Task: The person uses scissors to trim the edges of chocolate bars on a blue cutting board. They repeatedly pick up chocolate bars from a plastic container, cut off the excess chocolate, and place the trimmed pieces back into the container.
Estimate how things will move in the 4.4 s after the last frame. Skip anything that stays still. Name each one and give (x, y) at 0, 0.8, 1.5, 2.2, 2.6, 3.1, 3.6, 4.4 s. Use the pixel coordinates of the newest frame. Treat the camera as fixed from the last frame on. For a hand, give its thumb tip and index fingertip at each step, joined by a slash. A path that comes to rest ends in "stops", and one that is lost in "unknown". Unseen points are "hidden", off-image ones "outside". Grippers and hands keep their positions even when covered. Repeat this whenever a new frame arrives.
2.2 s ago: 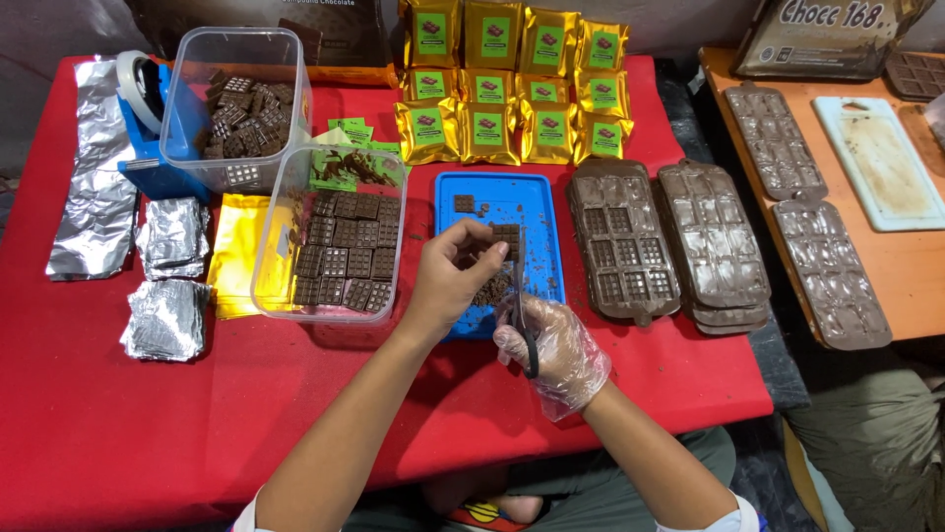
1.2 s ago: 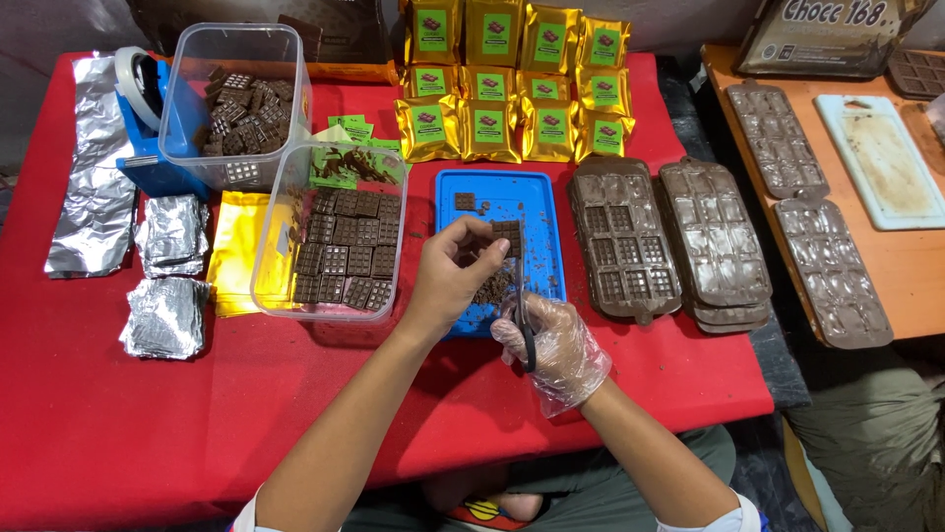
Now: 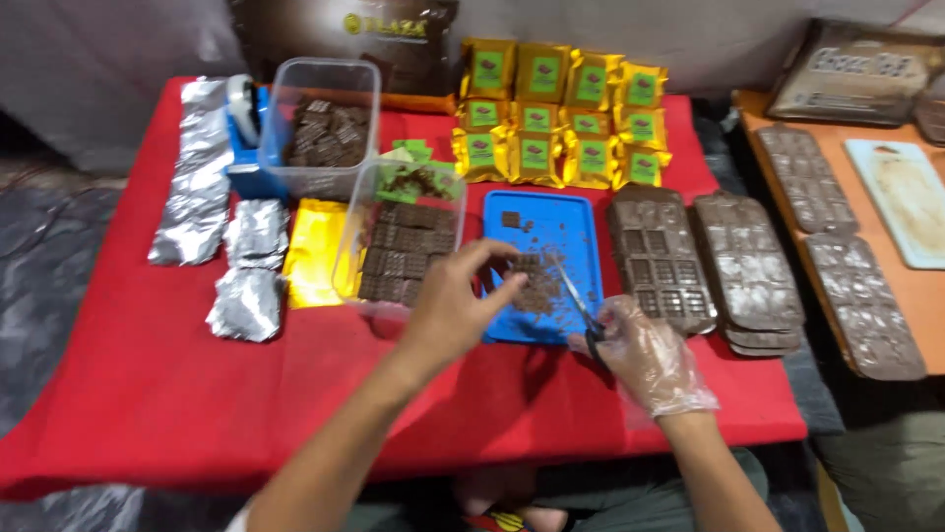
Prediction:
black-handled scissors: (582, 312) (574, 326) (581, 335) stops
small chocolate bar: (678, 241) (678, 241) (678, 241) hidden hidden hidden hidden (713, 247)
brown silicone chocolate mold: (660, 260) (660, 260) (660, 260) (650, 279) (648, 279) (646, 281) (646, 282) (686, 266)
left hand: (519, 278)/(519, 256) (387, 288)/(389, 271) (648, 277)/(636, 238) (667, 258)/(616, 226) (645, 262)/(615, 231) (647, 262)/(619, 238) (640, 261)/(618, 240) (679, 225)/(635, 212)
right hand: (594, 338)/(600, 317) (580, 367)/(595, 358) (690, 282)/(708, 257) (663, 275)/(675, 256) (676, 269)/(677, 242) (674, 266)/(677, 243) (683, 268)/(682, 256) (727, 248)/(721, 242)

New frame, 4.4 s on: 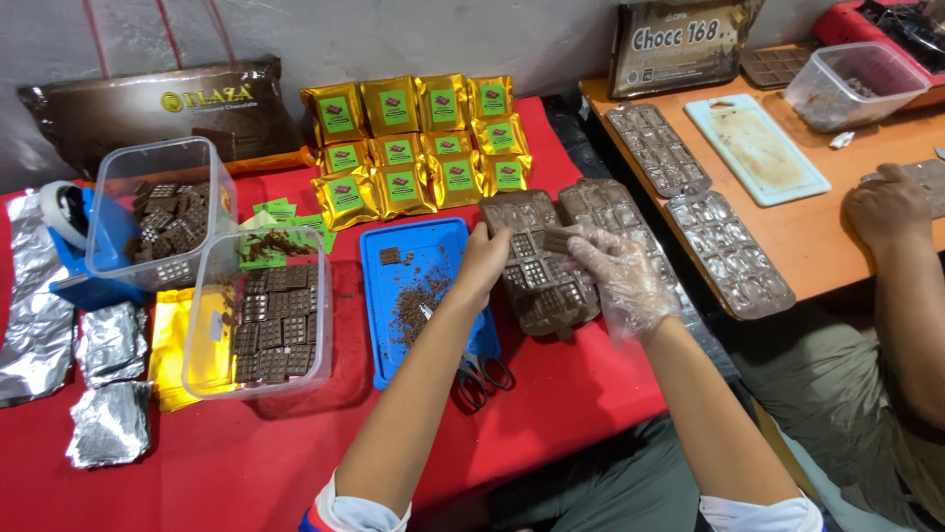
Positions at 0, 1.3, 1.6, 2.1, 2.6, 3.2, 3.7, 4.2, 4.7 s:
black-handled scissors: (464, 359) (458, 355) (473, 322) (443, 312) (443, 329) (444, 330) (442, 329) (449, 303) (434, 312)
small chocolate bar: (558, 239) (397, 278) (395, 274) (409, 274) (414, 279) (415, 278) (417, 276) (406, 268) (385, 262)
left hand: (520, 228)/(489, 222) (388, 279)/(388, 275) (386, 277)/(384, 273) (399, 271)/(397, 275) (409, 275)/(400, 279) (411, 275)/(402, 279) (411, 275)/(401, 276) (394, 265)/(401, 263) (374, 255)/(387, 262)
right hand: (563, 239)/(560, 234) (479, 386)/(473, 355) (489, 365)/(485, 325) (439, 329)/(432, 320) (433, 350)/(432, 334) (424, 351)/(428, 337) (421, 351)/(427, 335) (431, 328)/(437, 313) (410, 349)/(412, 335)

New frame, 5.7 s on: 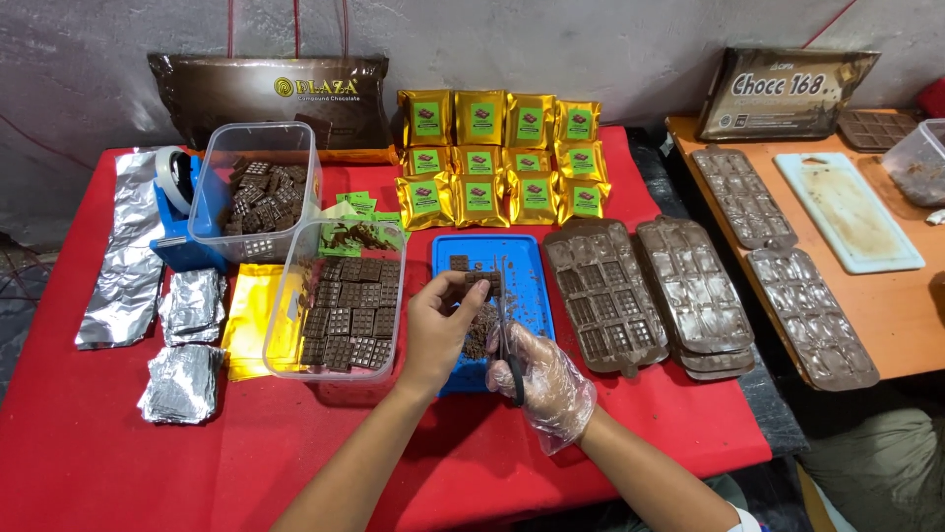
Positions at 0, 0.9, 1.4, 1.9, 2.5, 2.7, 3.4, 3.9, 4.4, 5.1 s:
left hand: (484, 284)/(482, 286) (481, 281)/(479, 283) (480, 279)/(479, 279) (468, 277)/(468, 272) (478, 280)/(478, 275) (477, 280)/(477, 277) (478, 279)/(477, 279) (479, 277)/(476, 279) (473, 276)/(472, 275) (463, 273)/(475, 276)

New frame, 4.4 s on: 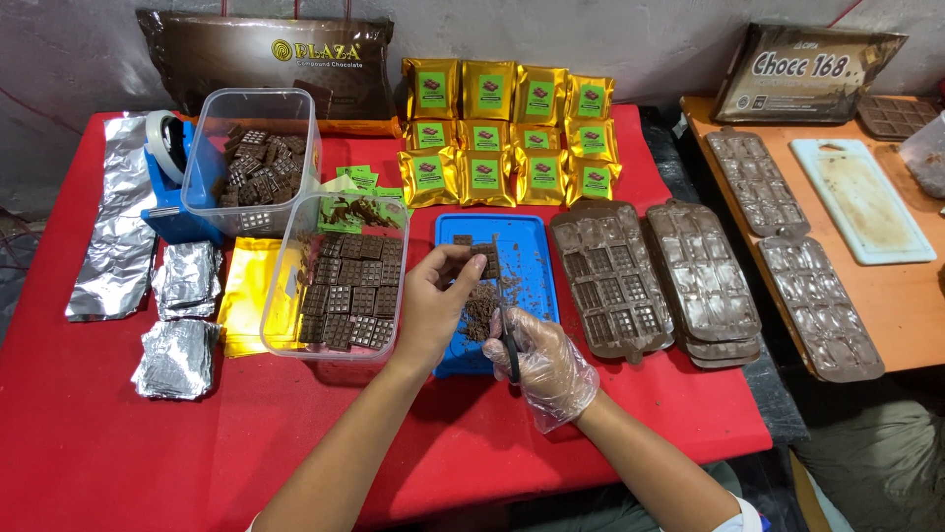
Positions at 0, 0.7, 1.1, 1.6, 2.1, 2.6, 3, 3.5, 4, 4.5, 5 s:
left hand: (480, 257)/(479, 255) (469, 253)/(481, 256) (472, 260)/(479, 274) (475, 263)/(479, 284) (475, 261)/(479, 282) (478, 260)/(481, 280) (479, 259)/(482, 280) (474, 257)/(480, 255) stops

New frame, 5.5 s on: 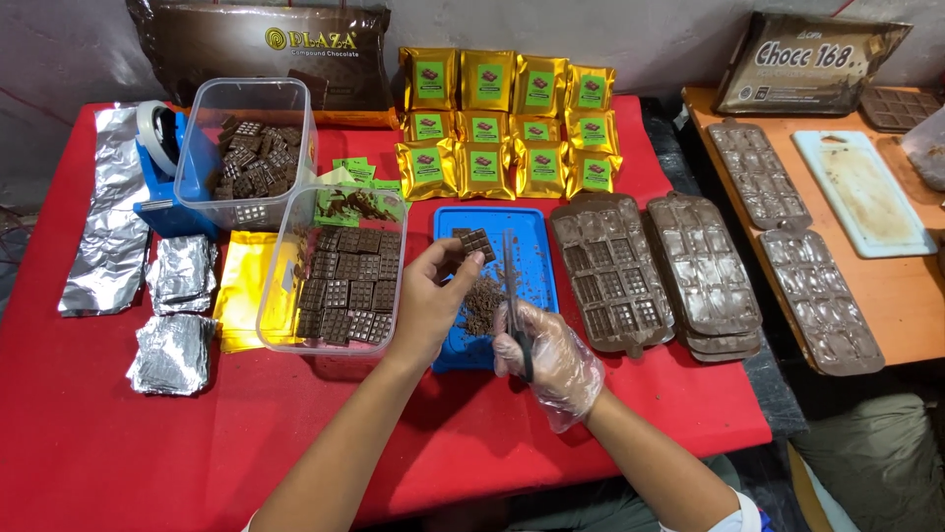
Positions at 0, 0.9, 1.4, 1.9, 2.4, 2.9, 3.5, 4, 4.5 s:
small chocolate bar: (477, 247) (489, 256) (490, 255) (489, 256) (486, 253) (482, 253) (490, 260) stops
left hand: (478, 254)/(477, 248) (489, 260)/(485, 265) (489, 260)/(487, 267) (489, 260)/(486, 267) (485, 257)/(481, 259) (472, 255)/(474, 257) (485, 258)/(483, 269) stops

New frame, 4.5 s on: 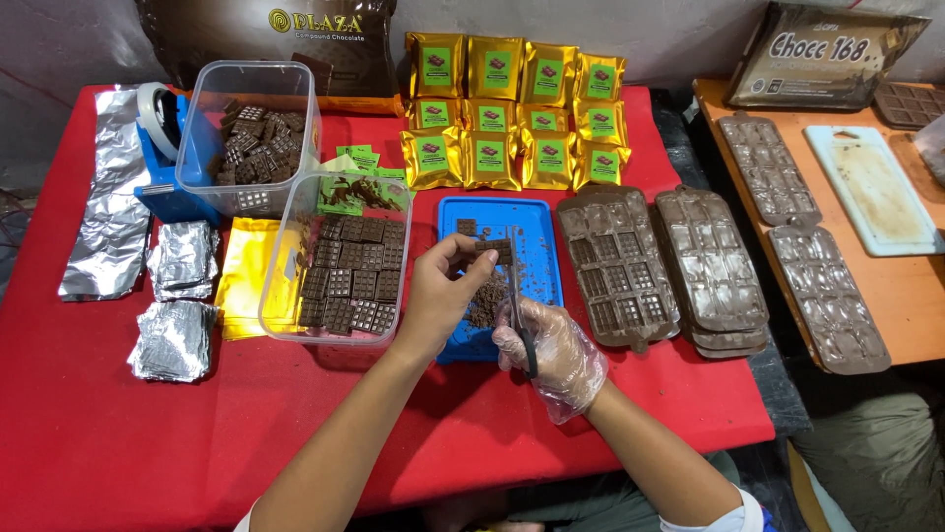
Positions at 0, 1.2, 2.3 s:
left hand: (492, 250)/(490, 260) (483, 247)/(487, 241) (497, 254)/(486, 241)

